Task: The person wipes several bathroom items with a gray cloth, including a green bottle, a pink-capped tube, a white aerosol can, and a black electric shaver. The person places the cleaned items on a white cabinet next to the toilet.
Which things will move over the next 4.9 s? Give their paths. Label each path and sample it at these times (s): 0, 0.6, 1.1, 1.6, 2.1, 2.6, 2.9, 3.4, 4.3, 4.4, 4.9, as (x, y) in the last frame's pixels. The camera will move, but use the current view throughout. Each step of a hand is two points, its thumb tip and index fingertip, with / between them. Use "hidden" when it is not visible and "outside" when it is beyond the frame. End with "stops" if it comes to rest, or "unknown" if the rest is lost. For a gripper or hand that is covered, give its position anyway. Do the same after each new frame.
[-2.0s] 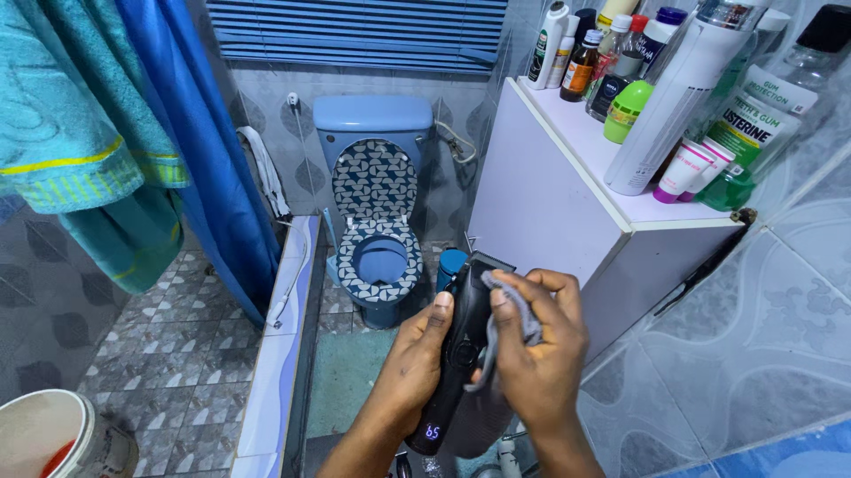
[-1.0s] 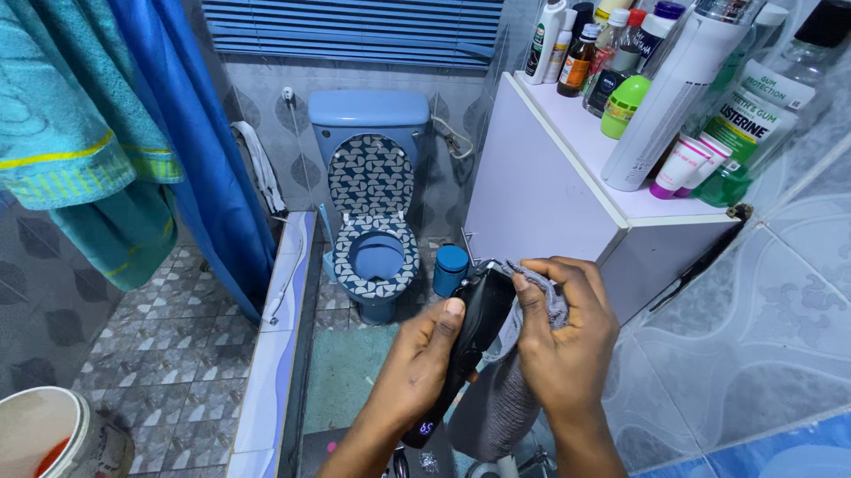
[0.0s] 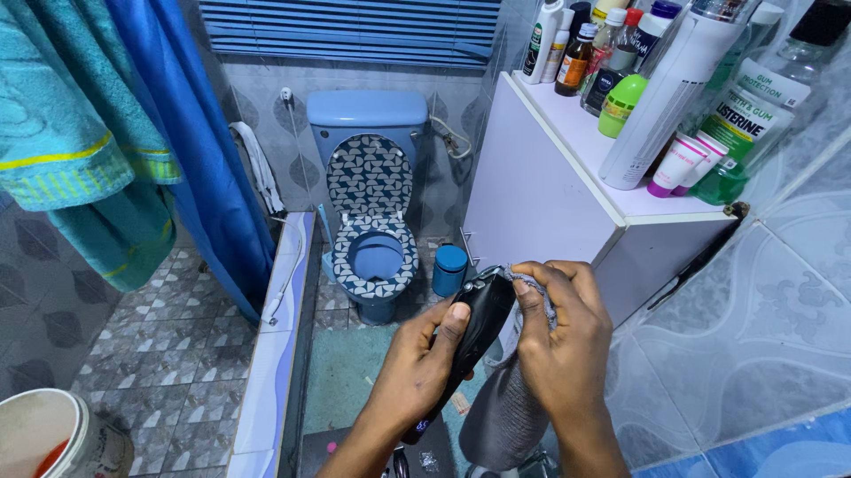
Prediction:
gray cloth: (505, 388) (506, 388) (506, 389) (506, 390) (508, 390) (508, 389) (510, 390) (509, 388) (517, 380) (517, 381) (518, 373)
left hand: (463, 305)/(482, 305) (462, 306)/(476, 299) (463, 307)/(473, 295) stops
right hand: (520, 282)/(518, 268) (520, 283)/(516, 267) (521, 284)/(514, 269) (520, 285)/(515, 267) (520, 284)/(513, 267) (521, 284)/(513, 266) (520, 285)/(513, 266) (520, 283)/(512, 265) (552, 276)/(543, 255) (552, 274)/(540, 255) (523, 278)/(514, 266)

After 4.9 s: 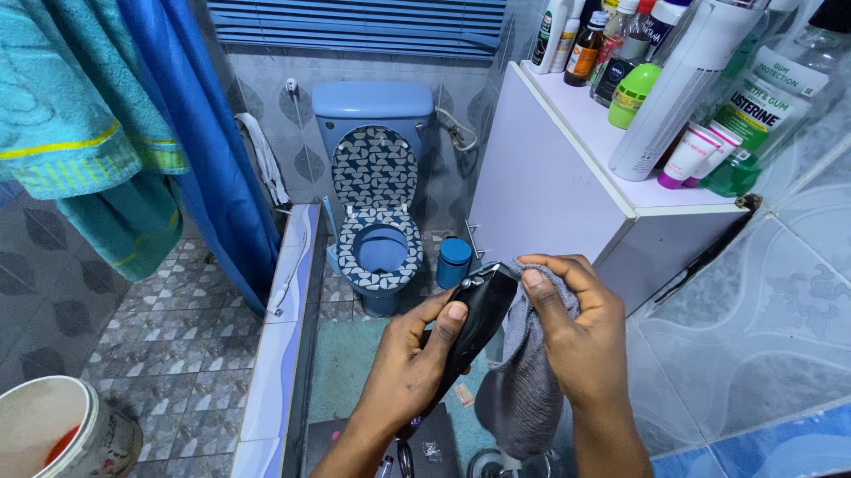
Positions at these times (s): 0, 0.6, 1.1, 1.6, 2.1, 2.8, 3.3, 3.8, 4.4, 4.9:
black electric shaver: (463, 345) (461, 344) (459, 345) (459, 346) (459, 346) (460, 347) (458, 345) (451, 349) (453, 360) (457, 364)
gray cloth: (523, 369) (512, 373) (513, 375) (515, 375) (520, 376) (528, 384) (528, 382) (521, 390) (525, 387) (521, 405)
left hand: (460, 305)/(473, 290) (459, 303)/(476, 301) (457, 303)/(476, 298) (458, 303)/(473, 296) (458, 305)/(469, 294) (467, 313)/(474, 294) (461, 310)/(467, 295) (449, 309)/(470, 329) (483, 360)/(473, 347) (487, 371)/(477, 358)
right hand: (529, 273)/(521, 261) (520, 274)/(515, 261) (522, 277)/(515, 259) (520, 278)/(513, 258) (523, 280)/(515, 263) (529, 289)/(517, 274) (542, 281)/(533, 269) (559, 282)/(546, 268) (549, 285)/(529, 277) (541, 298)/(518, 293)

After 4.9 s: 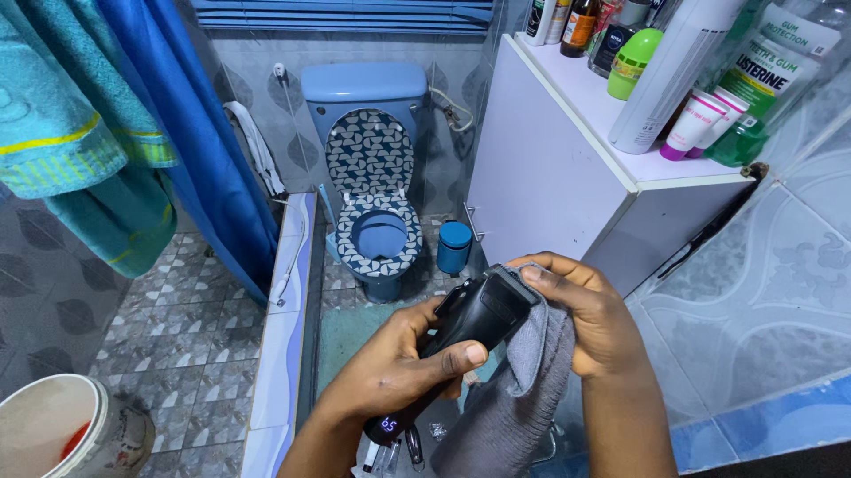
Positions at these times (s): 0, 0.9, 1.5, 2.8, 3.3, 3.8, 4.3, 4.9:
black electric shaver: (453, 345) (449, 345) (448, 345) (449, 346) (449, 346) (450, 347) (450, 347) (448, 312)
gray cloth: (521, 381) (517, 380) (517, 378) (517, 377) (519, 377) (520, 378) (518, 379) (499, 326)
left hand: (483, 350)/(474, 337) (480, 345)/(475, 330) (482, 347)/(476, 329) (478, 332)/(474, 333) (481, 335)/(476, 332) (482, 338)/(476, 332) (482, 341)/(480, 335) (477, 285)/(482, 274)
right hand: (536, 273)/(512, 269) (529, 269)/(512, 264) (528, 270)/(510, 265) (526, 265)/(508, 262) (524, 266)/(511, 265) (524, 268)/(511, 268) (524, 266)/(514, 264) (507, 251)/(517, 243)

